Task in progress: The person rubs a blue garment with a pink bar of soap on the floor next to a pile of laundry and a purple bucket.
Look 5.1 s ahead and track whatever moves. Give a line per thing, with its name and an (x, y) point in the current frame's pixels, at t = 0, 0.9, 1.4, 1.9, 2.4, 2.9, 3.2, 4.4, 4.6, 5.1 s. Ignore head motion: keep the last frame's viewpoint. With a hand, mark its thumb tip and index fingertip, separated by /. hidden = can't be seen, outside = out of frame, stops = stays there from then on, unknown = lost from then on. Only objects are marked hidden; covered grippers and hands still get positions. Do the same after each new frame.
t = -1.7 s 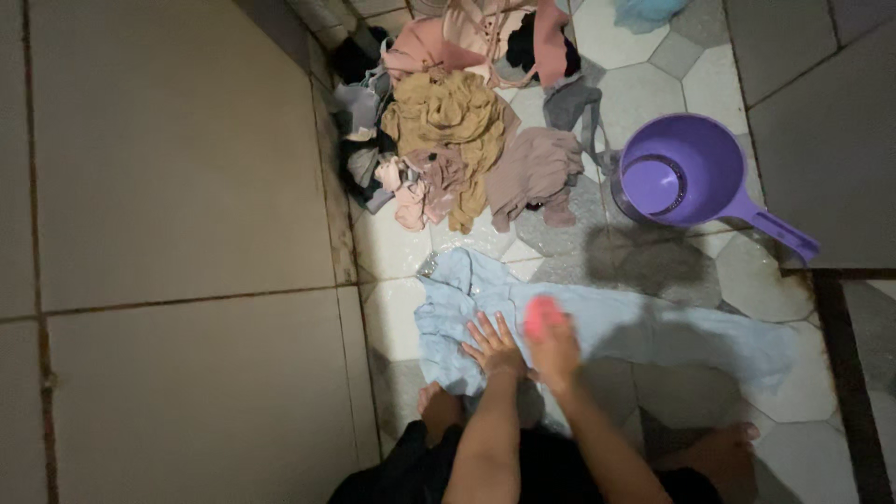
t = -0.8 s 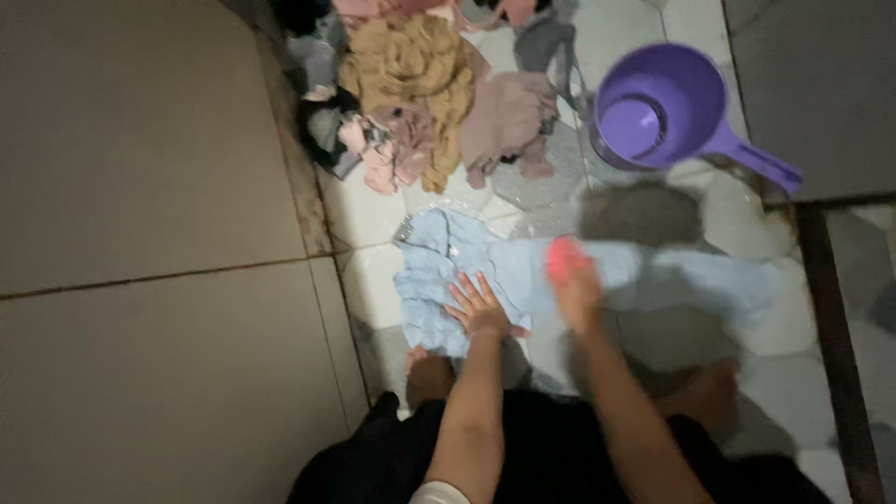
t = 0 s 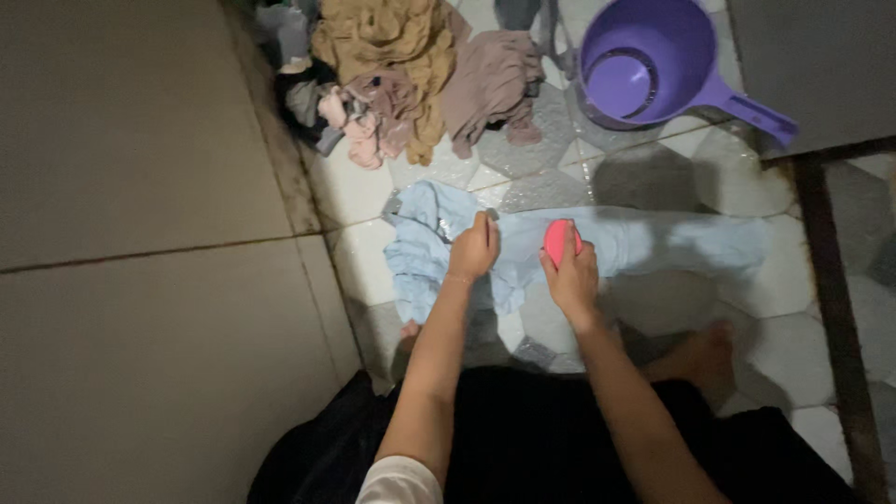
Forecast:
light blue garment: (507, 249) (499, 246) (480, 245) (478, 245) (486, 244) (492, 244) (481, 246) (485, 244) (485, 243) (489, 250)
pink oval soap bar: (561, 241) (554, 243) (504, 241) (503, 235) (578, 207) (622, 216) (508, 243) (503, 273) (602, 229) (517, 253)
left hand: (496, 224)/(487, 221) (518, 269)/(482, 235) (519, 289)/(486, 238) (518, 305)/(465, 250) (517, 313)/(470, 250) (506, 296)/(473, 247) (508, 313)/(469, 254) (510, 317)/(468, 253) (510, 315)/(468, 251) (504, 307)/(471, 256)
right hand: (541, 256)/(571, 222) (546, 244)/(566, 209) (502, 261)/(504, 226) (493, 246)/(502, 217) (561, 206)/(583, 192) (560, 230)/(580, 197) (508, 250)/(519, 218) (503, 285)/(508, 254) (576, 238)/(599, 213) (511, 269)/(507, 249)

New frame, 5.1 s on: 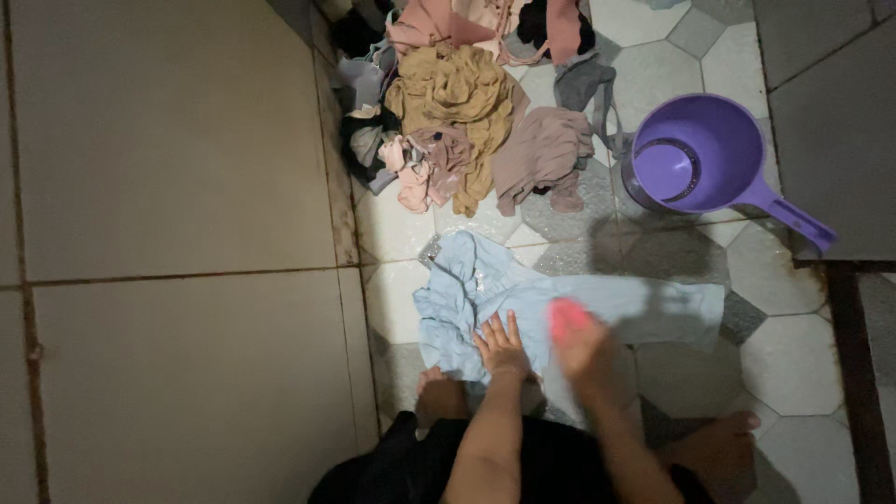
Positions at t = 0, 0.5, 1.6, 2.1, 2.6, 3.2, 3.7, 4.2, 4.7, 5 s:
light blue garment: (522, 305) (518, 300) (525, 298) (536, 310) (528, 310) (534, 311) (531, 311) (532, 314) (551, 319) (536, 314)
pink oval soap bar: (567, 319) (541, 319) (676, 297) (735, 321) (711, 324) (704, 322) (670, 313) (658, 296) (697, 304) (749, 311)
left hand: (531, 365)/(505, 309) (536, 368)/(505, 306) (563, 346)/(509, 303) (622, 338)/(559, 294) (619, 336)/(557, 294) (622, 337)/(559, 295) (623, 341)/(560, 295) (614, 298)/(600, 288) (631, 313)/(614, 291) (639, 327)/(575, 293)
right hand: (559, 334)/(558, 315) (531, 332)/(548, 302) (646, 305)/(678, 285) (706, 319)/(750, 304) (680, 322)/(711, 314) (672, 326)/(704, 311) (645, 326)/(668, 302) (634, 310)/(660, 280) (664, 306)/(706, 288) (705, 311)/(747, 296)

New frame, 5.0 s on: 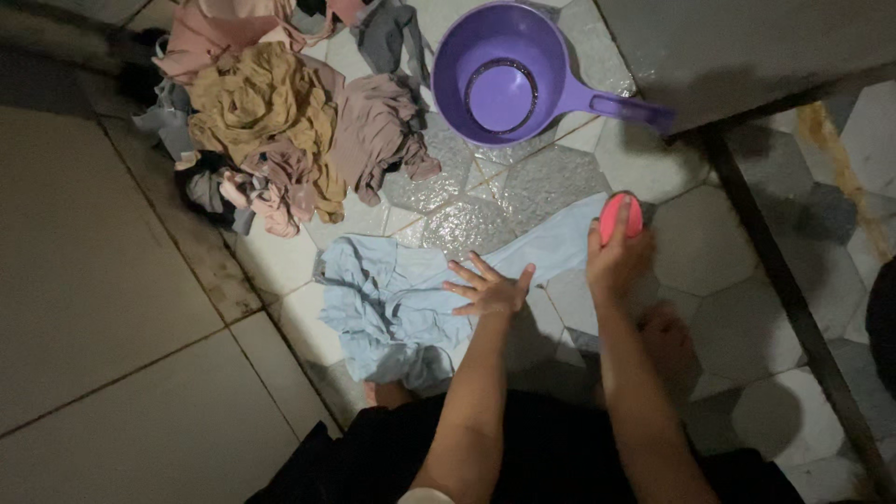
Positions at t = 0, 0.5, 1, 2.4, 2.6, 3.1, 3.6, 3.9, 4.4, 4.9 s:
light blue garment: (434, 291) (435, 291) (435, 288) (435, 288) (433, 287) (432, 284) (430, 285) (431, 289) (427, 282) (420, 312)
pink oval soap bar: (620, 218) (610, 212) (615, 194) (536, 253) (600, 214) (601, 210) (634, 203) (611, 249) (575, 285) (584, 300)
left hand: (534, 268)/(469, 255) (538, 273)/(469, 254) (539, 272)/(470, 255) (543, 298)/(469, 255) (542, 305)/(470, 254) (541, 302)/(468, 254) (541, 302)/(467, 253) (539, 306)/(468, 259) (400, 293)/(396, 285) (432, 319)/(413, 300)
right hand: (582, 232)/(614, 204) (587, 220)/(618, 193) (592, 204)/(618, 169) (525, 267)/(534, 237) (574, 228)/(601, 199) (574, 221)/(600, 191) (596, 224)/(621, 190) (578, 252)/(625, 236) (550, 292)/(584, 278) (502, 280)/(493, 260)

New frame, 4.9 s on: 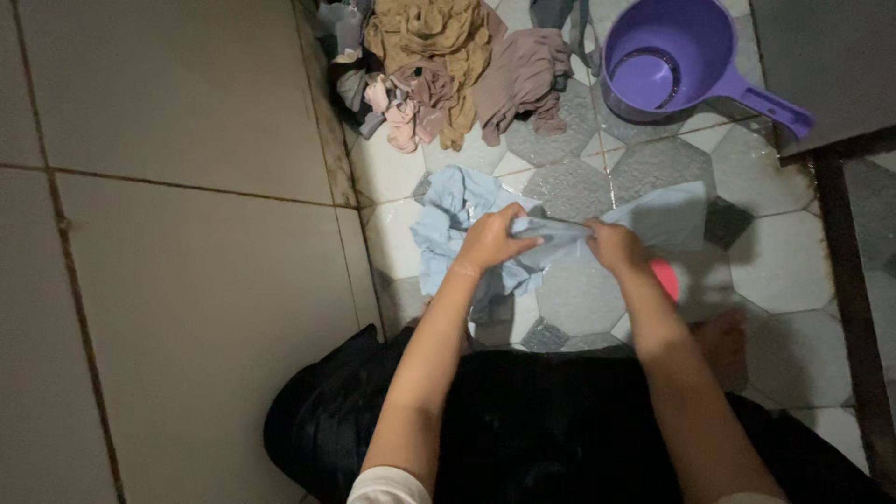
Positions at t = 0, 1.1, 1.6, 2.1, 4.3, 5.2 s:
light blue garment: (511, 241) (527, 225) (537, 231) (528, 226) (517, 243) (516, 239)
pink oval soap bar: (665, 279) (649, 263) (609, 251) (660, 243) (549, 237) (590, 216)
left hand: (535, 237)/(520, 218) (536, 267)/(538, 259) (540, 259)/(547, 248) (535, 268)/(530, 245) (497, 270)/(488, 244) (497, 268)/(493, 245)
right hand: (588, 242)/(585, 222) (621, 271)/(671, 246) (597, 264)/(623, 229) (630, 247)/(675, 235) (539, 238)/(563, 237) (573, 222)/(586, 200)

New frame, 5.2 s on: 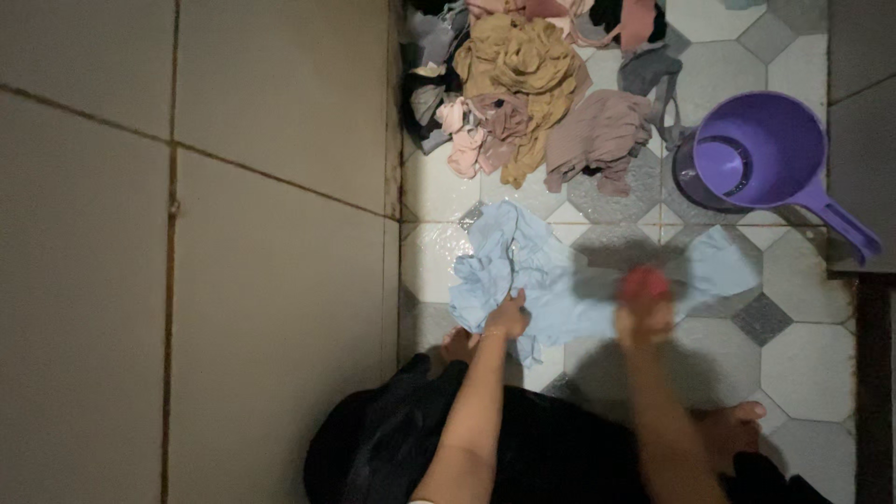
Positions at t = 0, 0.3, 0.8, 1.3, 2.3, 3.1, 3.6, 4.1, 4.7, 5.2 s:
light blue garment: (549, 287) (542, 280) (549, 290) (553, 289) (548, 289) (569, 287) (571, 288) (579, 283) (553, 283) (542, 285)
pink oval soap bar: (644, 287) (578, 298) (614, 293) (678, 297) (589, 296) (651, 282) (651, 282) (651, 282) (578, 297) (614, 288)
left hand: (525, 312)/(522, 287) (525, 309)/(520, 287) (528, 308)/(523, 288) (528, 309)/(523, 287) (534, 309)/(519, 294) (594, 313)/(536, 286) (620, 309)/(580, 257) (582, 306)/(554, 259) (555, 337)/(515, 278) (555, 337)/(514, 276)
right hand: (623, 288)/(641, 270) (566, 307)/(577, 288) (601, 302)/(612, 285) (644, 300)/(676, 289) (579, 299)/(593, 272) (716, 307)/(725, 293) (731, 282)/(745, 288) (702, 272)/(742, 257) (568, 304)/(579, 274) (580, 298)/(597, 271)

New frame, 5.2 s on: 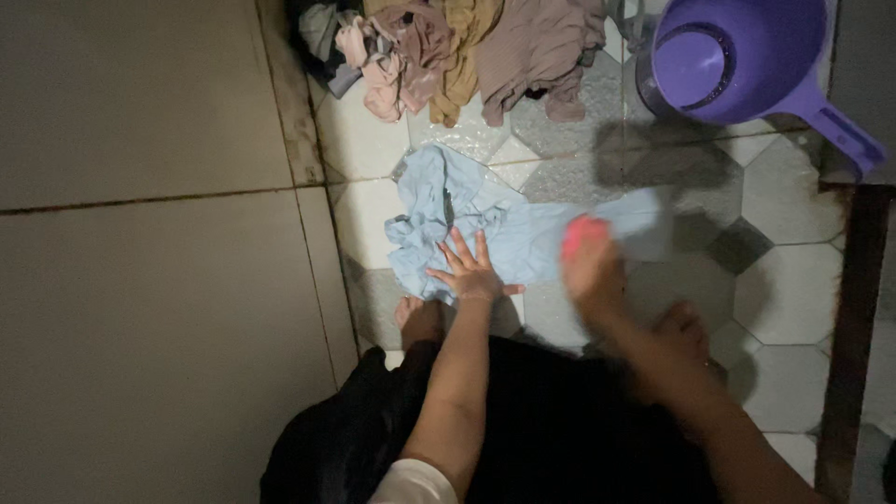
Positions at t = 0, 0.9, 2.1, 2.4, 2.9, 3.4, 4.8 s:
light blue garment: (507, 238) (534, 231) (533, 229) (535, 236) (536, 233) (532, 235) (528, 234)
pink oval soap bar: (585, 235) (563, 241) (564, 260) (672, 214) (686, 199) (681, 195) (656, 225)
left hand: (526, 294)/(475, 232) (538, 244)/(522, 201) (541, 269)/(518, 202) (546, 296)/(515, 216) (544, 296)/(514, 216) (543, 298)/(512, 217) (567, 230)/(534, 192)
right hand: (547, 252)/(564, 219) (562, 255)/(572, 220) (561, 267)/(569, 248) (650, 212)/(668, 204) (627, 208)/(657, 187) (651, 205)/(682, 178) (635, 246)/(662, 205)

